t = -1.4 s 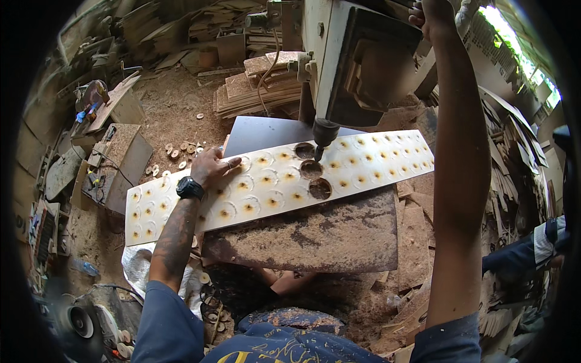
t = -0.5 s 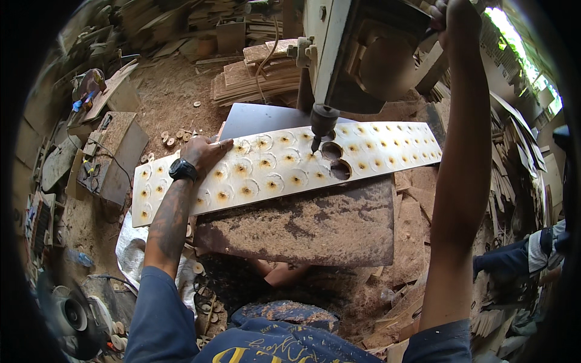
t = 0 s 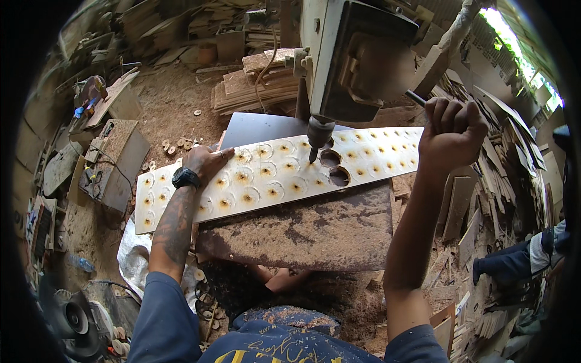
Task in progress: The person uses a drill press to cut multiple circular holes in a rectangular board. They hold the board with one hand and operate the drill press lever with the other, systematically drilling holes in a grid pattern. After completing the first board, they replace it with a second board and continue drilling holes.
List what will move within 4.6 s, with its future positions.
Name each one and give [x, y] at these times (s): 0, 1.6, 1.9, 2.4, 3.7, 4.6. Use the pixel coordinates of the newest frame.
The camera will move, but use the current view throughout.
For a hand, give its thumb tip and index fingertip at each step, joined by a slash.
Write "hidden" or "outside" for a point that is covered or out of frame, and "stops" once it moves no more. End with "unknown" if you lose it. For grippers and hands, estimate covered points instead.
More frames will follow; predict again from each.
long pale wooden board with holes: [290, 166] [290, 169] [290, 166] [290, 167] [235, 199] [287, 189]
drill press feed lever: [419, 100] [407, 121] [410, 115] [414, 105] [413, 7] [435, 63]
left hand: [234, 150]/[211, 165] [234, 154]/[208, 170] [235, 151]/[208, 168] [235, 151]/[210, 168] [154, 176]/[138, 189] [236, 166]/[210, 178]
right hand: [474, 102]/[460, 133] [453, 154]/[432, 172] [463, 148]/[440, 165] [481, 134]/[452, 150] outside [473, 36]/[470, 60]

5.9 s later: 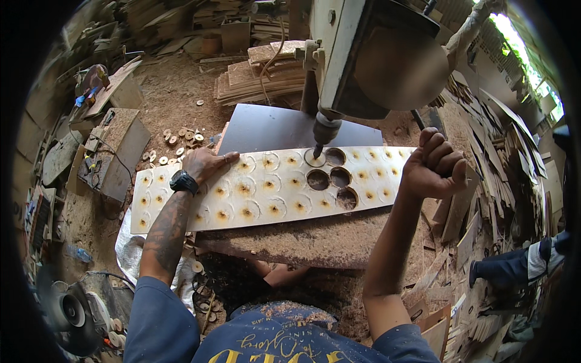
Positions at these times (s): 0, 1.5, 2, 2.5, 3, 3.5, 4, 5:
long pale wooden board with holes: [291, 183] [240, 185] [233, 182] [231, 179] [249, 168] [267, 157] [284, 147] [283, 147]
drill press feed lever: [419, 123] [429, 3] [428, 5] [436, 4] [435, 7] [432, 11] [446, 28] [422, 116]
small round wooden disc: [315, 157] [213, 163] [205, 161] [204, 159] hidden hidden hidden hidden
left hand: [236, 156]/[214, 170] [153, 170]/[140, 181] [148, 166]/[135, 178] [201, 160]/[183, 166] [219, 141]/[205, 140] [211, 143]/[191, 153] [238, 128]/[215, 137] [235, 129]/[213, 142]
right hand: [464, 158]/[441, 173] outside outside outside outside outside outside/[461, 7] [468, 147]/[449, 165]

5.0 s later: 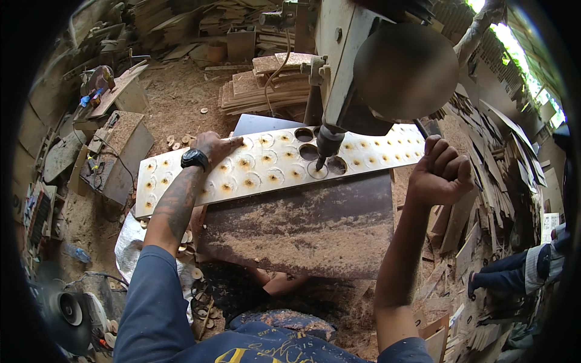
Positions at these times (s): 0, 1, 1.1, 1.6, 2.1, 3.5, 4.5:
long pale wooden board with holes: [286, 158] [287, 158] [286, 158] [286, 158] [287, 161] [261, 170] [292, 199]
drill press feed lever: [422, 131] [426, 124] [427, 121] [431, 115] [426, 113] [446, 66] [439, 78]
left hand: [240, 139]/[217, 151] [243, 141]/[216, 153] [243, 141]/[216, 153] [240, 144]/[213, 156] [233, 149]/[213, 160] [201, 157]/[186, 169] [243, 182]/[215, 177]
right hand: [466, 160]/[448, 178] [486, 152]/[459, 168] [490, 145]/[464, 162] [495, 132]/[471, 149] [488, 133]/[468, 154] [477, 31]/[478, 52] [479, 43]/[479, 66]

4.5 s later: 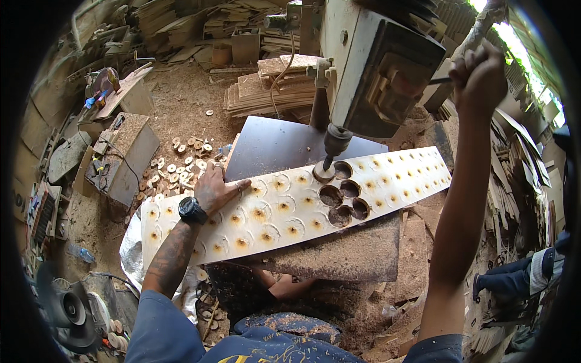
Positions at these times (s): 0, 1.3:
drill press feed lever: [443, 80] [429, 120]
left hand: [249, 184]/[220, 179] [193, 203]/[179, 205]
right hand: [483, 44]/[483, 68] [498, 152]/[469, 169]

